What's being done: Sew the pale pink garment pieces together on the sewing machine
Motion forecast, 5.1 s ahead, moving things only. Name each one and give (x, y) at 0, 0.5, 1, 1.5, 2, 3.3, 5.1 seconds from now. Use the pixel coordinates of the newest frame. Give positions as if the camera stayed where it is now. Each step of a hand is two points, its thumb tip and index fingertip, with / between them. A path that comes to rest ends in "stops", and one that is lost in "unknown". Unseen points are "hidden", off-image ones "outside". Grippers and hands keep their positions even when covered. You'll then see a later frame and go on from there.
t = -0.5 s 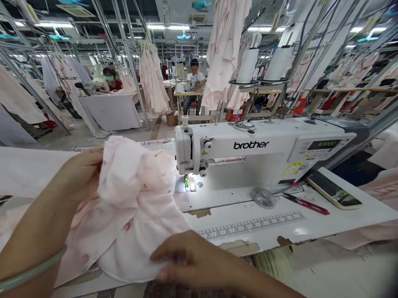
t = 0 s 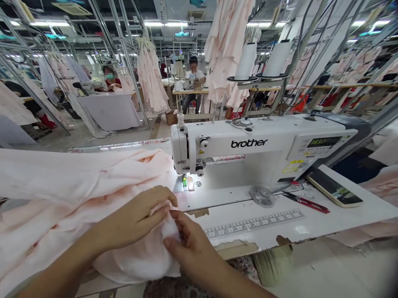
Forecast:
pale pink printed garment: (106, 203) (116, 212) (113, 200) (108, 198) (103, 198) (105, 200) (129, 189)
left hand: (170, 211)/(176, 214) (157, 198)/(147, 202) (167, 204)/(169, 202) (165, 200)/(163, 201) (158, 216)/(162, 207) (165, 220)/(164, 219) unknown
right hand: (163, 242)/(160, 221) (170, 253)/(155, 238) (185, 240)/(174, 239) (167, 214)/(170, 212) (166, 222)/(165, 215) (168, 224)/(177, 225) (190, 202)/(191, 206)

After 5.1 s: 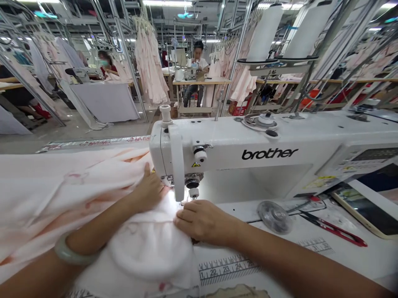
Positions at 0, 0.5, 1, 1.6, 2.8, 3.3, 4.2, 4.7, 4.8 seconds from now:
pale pink printed garment: (96, 207) (107, 196) (104, 201) (94, 206) (104, 206) (106, 206) (110, 208) (106, 206) (103, 206)
right hand: (180, 223)/(182, 226) (183, 215)/(181, 216) (184, 218)/(177, 214) (180, 231)/(182, 232) (184, 216)/(182, 214) (184, 218)/(185, 218) (186, 218)/(188, 217) (187, 219)/(175, 206) (186, 219)/(176, 210)

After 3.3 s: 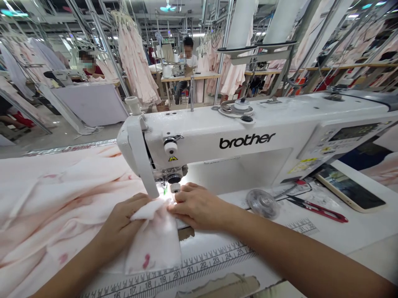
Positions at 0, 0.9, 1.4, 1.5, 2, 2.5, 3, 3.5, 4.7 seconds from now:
pale pink printed garment: (84, 211) (89, 213) (84, 211) (81, 212) (67, 212) (72, 209) (78, 209) (66, 213) (68, 214)
left hand: (150, 212)/(156, 216) (154, 216)/(163, 206) (142, 237)/(170, 213) (141, 239)/(170, 214) (142, 217)/(168, 203) (149, 213)/(159, 212) (155, 220)/(164, 221) (155, 216)/(162, 219) (160, 226)/(170, 225)
right hand: (173, 215)/(175, 215) (174, 214)/(177, 214) (175, 215)/(162, 204) (174, 216)/(163, 207) (174, 211)/(172, 202) (176, 224)/(173, 217) (174, 232)/(178, 223) (176, 232)/(181, 225) (176, 238)/(175, 227)

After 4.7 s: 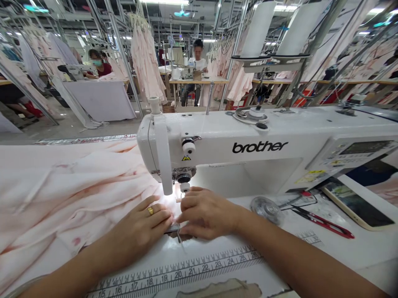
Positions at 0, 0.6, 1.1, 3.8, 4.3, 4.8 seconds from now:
pale pink printed garment: (81, 203) (87, 194) (77, 195) hidden (11, 264) outside
left hand: (165, 224)/(174, 224) (156, 217)/(173, 214) (158, 202)/(170, 197) unknown
right hand: (180, 237)/(179, 227) (179, 230)/(177, 220) (173, 223)/(177, 204) unknown

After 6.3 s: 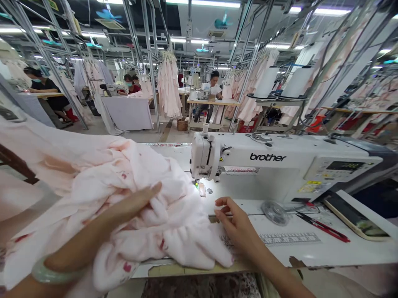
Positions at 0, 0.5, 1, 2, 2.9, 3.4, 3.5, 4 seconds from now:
pale pink printed garment: (129, 203) (132, 201) (137, 197) (143, 197) (128, 194) (125, 190) (127, 193) (140, 196)
right hand: (218, 210)/(217, 207) (187, 293)/(181, 252) (207, 235)/(207, 211) (218, 238)/(211, 232) (196, 216)/(193, 211) outside unknown

